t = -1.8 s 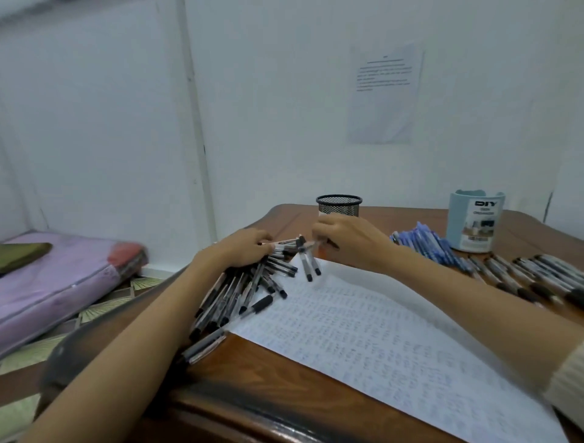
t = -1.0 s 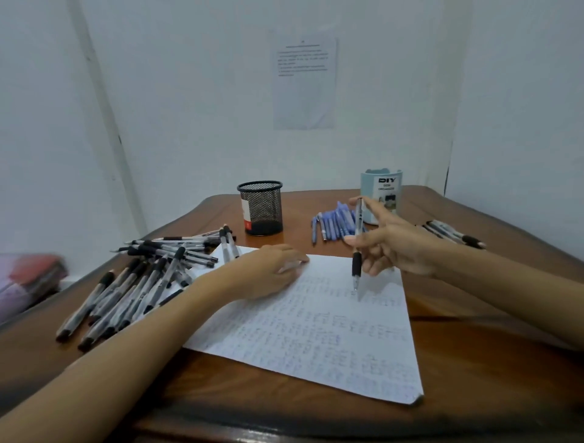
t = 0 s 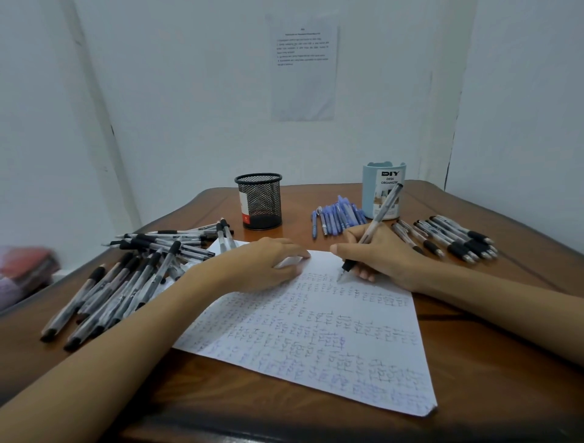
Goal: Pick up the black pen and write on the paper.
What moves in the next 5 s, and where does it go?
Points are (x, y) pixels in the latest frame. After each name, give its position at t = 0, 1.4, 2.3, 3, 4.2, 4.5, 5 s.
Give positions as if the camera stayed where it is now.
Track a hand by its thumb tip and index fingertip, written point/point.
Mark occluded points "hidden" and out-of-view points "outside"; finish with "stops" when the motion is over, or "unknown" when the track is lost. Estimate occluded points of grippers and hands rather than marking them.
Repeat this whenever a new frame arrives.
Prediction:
clear pen with black grip: (370, 232) (371, 229) (375, 244) (368, 252) (408, 217) (422, 236) hidden
left hand: (303, 267)/(315, 253) (303, 267)/(315, 253) (298, 266)/(311, 253) (298, 266)/(311, 253) (299, 264)/(312, 253) (298, 264)/(310, 252) (226, 231)/(234, 223)
right hand: (327, 248)/(355, 255) (336, 247)/(355, 251) (355, 199)/(343, 234) (340, 229)/(318, 232) (396, 213)/(389, 210) (402, 222)/(412, 222) (266, 225)/(259, 225)

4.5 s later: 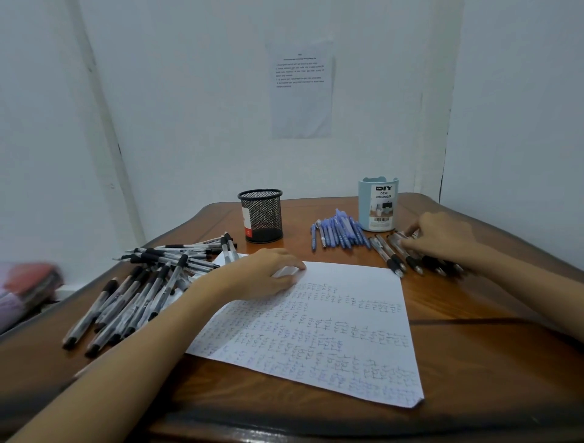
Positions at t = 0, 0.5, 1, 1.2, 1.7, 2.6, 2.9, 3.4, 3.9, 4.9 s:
clear pen with black grip: (231, 247) (231, 247) (231, 247) (229, 252) (300, 221) (360, 252) (368, 234) (345, 237) (353, 241) (357, 239)
left hand: (299, 275)/(310, 264) (231, 245)/(238, 237) (178, 245)/(181, 244) (179, 245)/(184, 243) (225, 238)/(232, 235) (312, 277)/(318, 261) (308, 276)/(316, 263) stops
right hand: (396, 234)/(406, 234) (268, 238)/(262, 238) (236, 237)/(217, 239) (239, 247)/(231, 246) (295, 208)/(312, 157) (354, 238)/(364, 209) (361, 223)/(361, 227) (338, 220)/(322, 238) (322, 251)/(350, 260) (333, 254)/(353, 258)

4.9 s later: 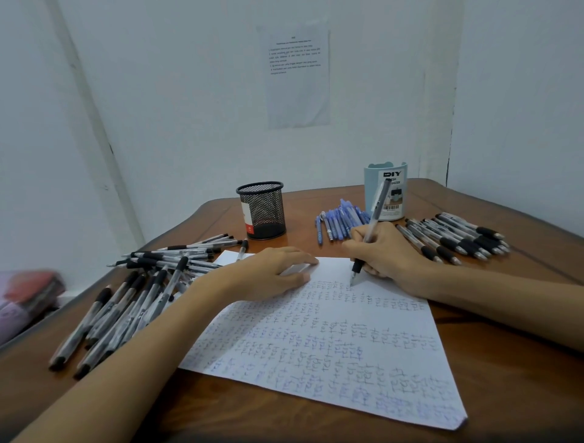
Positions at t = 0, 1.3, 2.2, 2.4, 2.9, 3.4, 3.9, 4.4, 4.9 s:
clear pen with black grip: (370, 231) (372, 251) (410, 226) hidden hidden hidden hidden hidden hidden
clear pen with black grip: (242, 251) (242, 251) (242, 251) (242, 251) (252, 261) (332, 216) (420, 246) (391, 258) (367, 253)
left hand: (311, 272)/(322, 259) (311, 273)/(322, 259) (296, 257)/(302, 247) (247, 239)/(253, 230) (163, 277)/(171, 266) (240, 249)/(241, 240) (335, 273)/(342, 257) (328, 271)/(334, 256) (320, 269)/(323, 253)
right hand: (342, 247)/(365, 251) (348, 207)/(337, 230) (384, 211)/(393, 204) (299, 228)/(292, 226) (251, 250)/(233, 258) (316, 193)/(314, 217) (368, 207)/(372, 218) (335, 231)/(342, 234) (346, 250)/(366, 258)

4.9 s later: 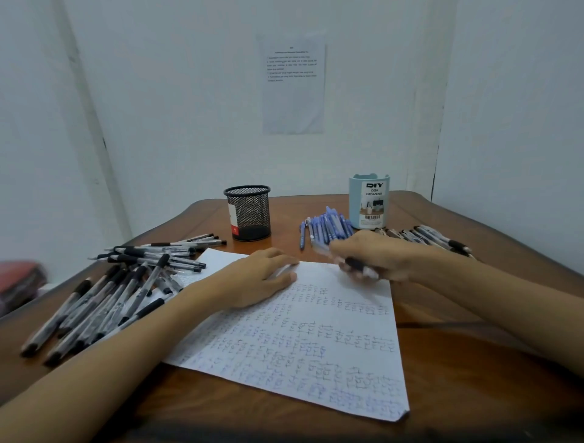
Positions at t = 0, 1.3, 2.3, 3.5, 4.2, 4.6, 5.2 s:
clear pen with black grip: (345, 259) (353, 241) (358, 235) (356, 239) hidden hidden (366, 265)
clear pen with black grip: (203, 243) (203, 243) (203, 243) (203, 243) (201, 241) (199, 240) (263, 200)
left hand: (298, 272)/(303, 257) (296, 275)/(302, 259) (296, 275)/(302, 259) (295, 274)/(303, 257) (217, 237)/(219, 227) (167, 237)/(164, 239) (193, 217)/(201, 210)
right hand: (323, 255)/(340, 264) (321, 263)/(340, 270) (325, 257)/(343, 265) (338, 226)/(337, 244) (263, 229)/(258, 231) (208, 235)/(207, 233) (275, 169)/(274, 179)

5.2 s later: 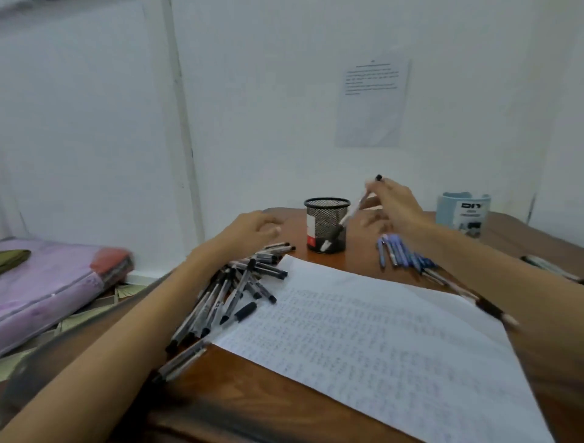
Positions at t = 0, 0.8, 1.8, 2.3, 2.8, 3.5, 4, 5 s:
clear pen with black grip: (350, 214) (512, 285) (474, 270) (468, 269) (471, 268) (472, 264) (492, 289) (507, 268)
left hand: (280, 225)/(285, 220) (406, 299)/(417, 288) (378, 297)/(382, 281) stops
right hand: (364, 183)/(363, 194) (449, 241)/(454, 247) (414, 270)/(455, 293) (425, 283)/(454, 292) (424, 279)/(450, 294) (427, 273)/(453, 291) (438, 235)/(432, 245) (475, 261)/(465, 245)

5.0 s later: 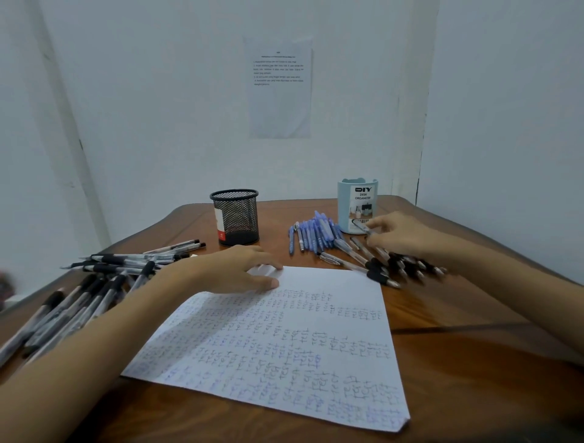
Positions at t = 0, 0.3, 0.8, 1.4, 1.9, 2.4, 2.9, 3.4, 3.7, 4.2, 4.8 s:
clear pen with black grip: hidden hidden (175, 272) (263, 223) (352, 241) (341, 238) (346, 245) (347, 243) (347, 243) (348, 240) (349, 236)
clear pen with black end cap: hidden hidden hidden (175, 283) (193, 303) (212, 326) stops
left hand: (281, 279)/(289, 266) (265, 263)/(264, 259) (159, 246)/(164, 243) (193, 226)/(202, 219) (281, 288)/(295, 275) (279, 295)/(292, 279) stops
right hand: (363, 238)/(357, 225) (350, 234)/(347, 219) (168, 276)/(172, 269) (278, 189)/(274, 198) (350, 216)/(348, 197) (329, 224)/(335, 223) (313, 232)/(304, 263) (306, 260)/(339, 269) (318, 265)/(343, 269) (320, 261)/(343, 266) (321, 256)/(343, 265)

